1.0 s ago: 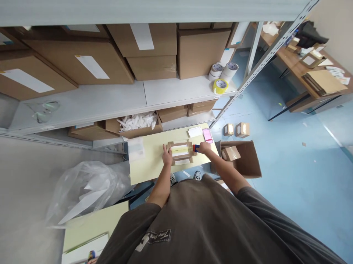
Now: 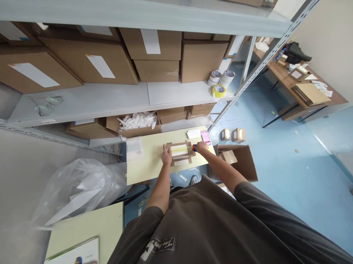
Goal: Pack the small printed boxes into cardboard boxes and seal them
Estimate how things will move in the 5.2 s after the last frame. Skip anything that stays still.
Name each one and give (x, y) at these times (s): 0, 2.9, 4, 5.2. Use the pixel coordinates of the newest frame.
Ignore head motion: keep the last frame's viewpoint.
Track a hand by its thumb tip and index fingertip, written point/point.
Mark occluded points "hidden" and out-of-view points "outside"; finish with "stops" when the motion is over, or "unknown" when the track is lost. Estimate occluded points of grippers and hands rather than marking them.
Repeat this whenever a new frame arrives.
small cardboard box: (180, 153) (172, 147) (167, 146) (167, 147)
orange and blue tape dispenser: (195, 148) (206, 156) stops
left hand: (170, 148)/(164, 145) (155, 156)/(152, 150) (158, 150)/(161, 148) (148, 147)/(148, 145)

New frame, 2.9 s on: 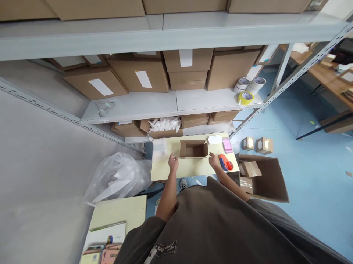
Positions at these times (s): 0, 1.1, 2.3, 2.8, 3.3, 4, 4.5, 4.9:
left hand: (177, 157)/(175, 151) (181, 151)/(184, 150) (171, 148)/(171, 146) (184, 158)/(183, 149) (189, 163)/(182, 154) (185, 161)/(179, 151) (155, 152)/(153, 150) unknown

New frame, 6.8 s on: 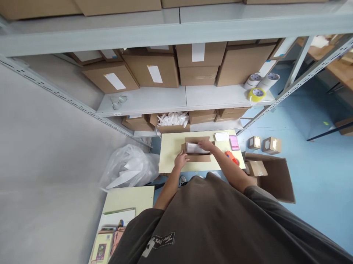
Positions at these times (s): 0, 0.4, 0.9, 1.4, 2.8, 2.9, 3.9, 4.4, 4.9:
small cardboard box: (197, 150) (197, 149) (189, 149) (191, 149) (189, 149) (189, 149) (197, 150) stops
orange and blue tape dispenser: (232, 158) (232, 158) (232, 158) (232, 158) (232, 158) (232, 158) (231, 158) (229, 156) (203, 149)
white wrapped packet: (195, 148) (191, 151) (187, 149) (187, 149) hidden hidden hidden hidden hidden
left hand: (191, 160)/(188, 156) (188, 159)/(188, 157) (181, 160)/(179, 153) (182, 162)/(182, 152) (182, 151)/(181, 145) (182, 148)/(182, 145) (191, 145)/(185, 142) (190, 146)/(184, 143) (192, 146)/(187, 143)
right hand: (198, 147)/(198, 147) (197, 152)/(195, 150) (205, 151)/(207, 145) (202, 151)/(203, 147) (196, 151)/(196, 144) (196, 151)/(196, 144) (235, 160)/(234, 157) (229, 160)/(228, 157) (203, 151)/(208, 152)

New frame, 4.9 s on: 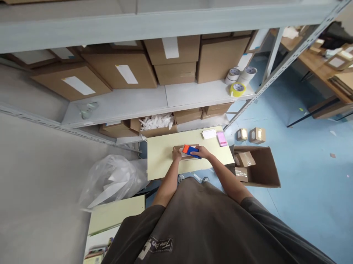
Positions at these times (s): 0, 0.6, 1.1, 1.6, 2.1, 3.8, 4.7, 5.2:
small cardboard box: (185, 153) (186, 154) (186, 154) (188, 155) (186, 153) (187, 153) (200, 152) (200, 152)
orange and blue tape dispenser: (191, 151) (192, 153) (192, 153) (190, 151) (198, 149) (195, 149) (209, 150) (210, 149)
left hand: (180, 149)/(174, 146) (181, 149)/(182, 152) (184, 150)/(184, 152) (181, 148)/(182, 150) (166, 151)/(167, 152) (175, 152)/(172, 151) (191, 150)/(190, 150) (191, 149)/(190, 150)
right hand: (191, 154)/(196, 154) (190, 155)/(196, 155) (191, 156)/(197, 155) (190, 155)/(195, 153) (197, 153)/(205, 151) (194, 153)/(199, 151) (207, 154)/(211, 150) (210, 153)/(215, 150)

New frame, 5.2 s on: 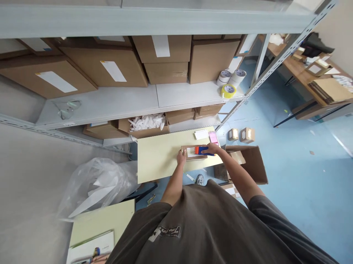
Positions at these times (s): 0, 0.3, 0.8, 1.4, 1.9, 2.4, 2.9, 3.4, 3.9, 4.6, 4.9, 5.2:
small cardboard box: (192, 153) (192, 152) (187, 151) (176, 152) (180, 152) (189, 149) (172, 152) (185, 150) (184, 149) (170, 151) (173, 150) (175, 151)
orange and blue tape dispenser: (202, 150) (216, 150) (219, 148) (187, 148) (190, 147) (220, 147) (182, 152) (194, 149) (217, 148) (182, 145) (200, 143) (196, 147)
left hand: (184, 150)/(183, 151) (181, 150)/(181, 151) (177, 149)/(178, 152) (162, 148)/(164, 147) (174, 145)/(172, 144) (182, 142)/(180, 142) (160, 149)/(160, 147) (177, 149)/(174, 148) (175, 149)/(174, 148) (167, 146)/(162, 143) (169, 146)/(165, 144) (171, 146)/(166, 144)
right hand: (202, 154)/(207, 151) (213, 152)/(219, 152) (213, 151)/(220, 151) (182, 152)/(190, 151) (185, 150)/(194, 149) (217, 147)/(224, 149) (178, 152)/(186, 154) (192, 149)/(199, 149) (212, 148)/(219, 148) (175, 148)/(184, 146) (194, 146)/(202, 145) (193, 148)/(199, 145)

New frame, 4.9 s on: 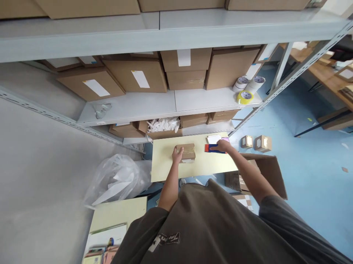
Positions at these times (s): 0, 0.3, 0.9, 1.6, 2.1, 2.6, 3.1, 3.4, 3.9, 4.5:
small cardboard box: (186, 153) (188, 154) (187, 153) (191, 144) stops
white label sheet: (213, 139) (213, 139) (213, 139) (213, 139) (213, 139) (213, 139) (212, 138) (212, 137) (205, 138) (201, 139)
left hand: (183, 148)/(179, 146) (184, 149)/(180, 146) (184, 149)/(179, 147) (189, 149)/(184, 146) (187, 153)/(184, 148) (208, 140)/(207, 139) unknown
right hand: (208, 151)/(216, 149) (206, 152)/(212, 150) (205, 152)/(205, 154) (196, 157)/(197, 148) (200, 158)/(200, 149) (218, 147)/(216, 144) (215, 147)/(211, 144) (219, 141)/(217, 135) (212, 137)/(213, 137) (215, 137)/(216, 137)

